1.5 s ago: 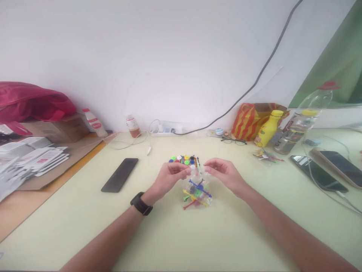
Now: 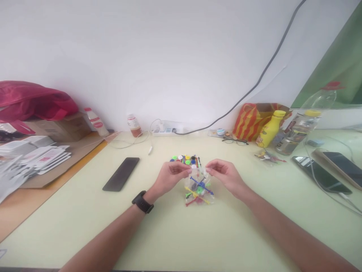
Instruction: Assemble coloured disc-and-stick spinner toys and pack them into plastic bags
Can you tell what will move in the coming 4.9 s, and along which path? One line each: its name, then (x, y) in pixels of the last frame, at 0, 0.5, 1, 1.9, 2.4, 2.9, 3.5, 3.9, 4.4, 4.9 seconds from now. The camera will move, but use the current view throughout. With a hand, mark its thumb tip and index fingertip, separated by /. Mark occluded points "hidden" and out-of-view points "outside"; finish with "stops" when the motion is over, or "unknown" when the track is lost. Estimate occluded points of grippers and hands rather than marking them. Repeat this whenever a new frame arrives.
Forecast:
clear plastic bag of coloured spinner parts: (199, 187) (199, 185) (197, 186) (196, 183) (197, 180) (200, 186) (201, 189) (203, 191) (206, 194) (210, 193)
left hand: (192, 172)/(192, 170) (190, 171)/(191, 169) (192, 172)/(192, 171) (191, 172)/(191, 171) (190, 172)/(188, 173) (195, 176)/(197, 171) (197, 178)/(199, 180) (198, 179)/(197, 184) (197, 180)/(193, 186) (197, 179)/(193, 185)
right hand: (206, 169)/(206, 169) (208, 168)/(207, 169) (206, 171)/(205, 169) (206, 171)/(204, 170) (210, 172)/(206, 175) (204, 174)/(202, 179) (203, 177)/(203, 181) (205, 180)/(209, 185) (211, 180)/(220, 186) (208, 181)/(214, 185)

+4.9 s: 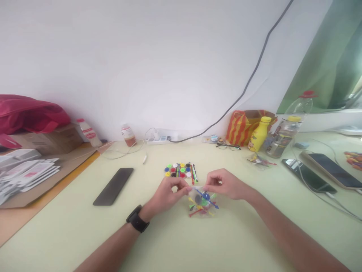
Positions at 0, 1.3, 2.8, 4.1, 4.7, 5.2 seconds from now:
clear plastic bag of coloured spinner parts: (203, 202) (237, 154) (241, 156) stops
white disc: (189, 175) (189, 175) hidden (193, 188) (190, 185) (191, 186)
white stick: hidden hidden hidden (201, 160) (189, 185) (191, 185)
left hand: (192, 188)/(188, 195) (180, 175)/(179, 181) (188, 188)/(193, 180) (196, 192)/(195, 187) (193, 188)/(194, 184) (192, 192)/(192, 184)
right hand: (203, 190)/(208, 193) (231, 165)/(233, 165) (201, 182)/(198, 179) (210, 169)/(208, 166) (203, 187)/(200, 189) (204, 188)/(198, 191)

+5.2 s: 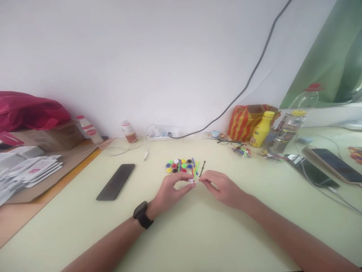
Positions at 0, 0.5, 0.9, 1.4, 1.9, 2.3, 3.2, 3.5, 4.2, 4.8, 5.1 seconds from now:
right hand: (205, 183)/(199, 186) (204, 181)/(201, 184) (201, 180)/(201, 182) (205, 174)/(202, 169) (205, 180)/(208, 191) (199, 184)/(203, 182) (202, 181)/(207, 183) (198, 187)/(197, 181) (203, 180)/(209, 186) (200, 186)/(197, 178) (203, 179)/(201, 170)

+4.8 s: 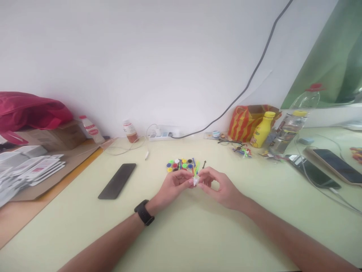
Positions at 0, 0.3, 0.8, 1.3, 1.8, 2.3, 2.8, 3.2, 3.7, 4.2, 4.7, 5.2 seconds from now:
white disc: (195, 181) (194, 179) (193, 177) (189, 174) (189, 179) (193, 178) (198, 182) hidden hidden hidden (228, 165) (228, 165)
white stick: (196, 181) (194, 180) (194, 178) (189, 174) (190, 181) (194, 178) (199, 182) (203, 177) (224, 161) (226, 163) (229, 165) (229, 165)
red stick: (194, 176) (194, 176) (194, 176) (194, 176) (194, 176) (194, 176) (194, 176) (194, 176) (194, 176) (194, 176) (198, 169) (200, 167)
left hand: (194, 182)/(195, 178) (193, 180)/(194, 176) (191, 178)/(194, 174) (187, 176)/(190, 169) (189, 183)/(189, 172) (191, 183)/(191, 176) (195, 185)/(196, 180) (196, 184)/(197, 180) (187, 176)/(189, 174) (187, 178)/(193, 166) (187, 179)/(195, 168) (186, 178)/(190, 174)
right hand: (200, 186)/(198, 177) (203, 178)/(201, 170) (202, 178)/(205, 182) (207, 171)/(209, 175) (206, 173)/(208, 176) (206, 176)/(206, 179) (201, 185)/(203, 184) (206, 176)/(212, 184) (228, 166)/(231, 171) (213, 169)/(211, 169) (203, 185)/(197, 180) (205, 181)/(201, 176)

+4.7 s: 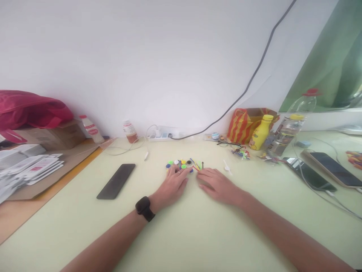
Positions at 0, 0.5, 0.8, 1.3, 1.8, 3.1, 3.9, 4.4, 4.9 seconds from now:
red disc: hidden (186, 174) (188, 179) (190, 183) (191, 182) (195, 184) (198, 189) (194, 180) (195, 181)
red stick: (197, 170) (200, 168) (200, 168) (199, 164) (207, 169) (193, 187) (198, 192) (197, 183) (196, 182)
left hand: (187, 180)/(194, 169) (185, 179)/(189, 175) (189, 183)/(190, 182) (193, 186)/(193, 185) (198, 190)/(194, 184) (193, 189)/(200, 185) (199, 194)/(202, 191) (194, 182)/(195, 178) (194, 181)/(196, 177)
right hand: (202, 186)/(196, 181) (204, 182)/(200, 177) (204, 182)/(199, 175) (205, 179)/(199, 172) (208, 171)/(206, 170) (201, 178)/(201, 181) (201, 177)/(201, 180) (205, 180)/(198, 175) (203, 184)/(195, 168)

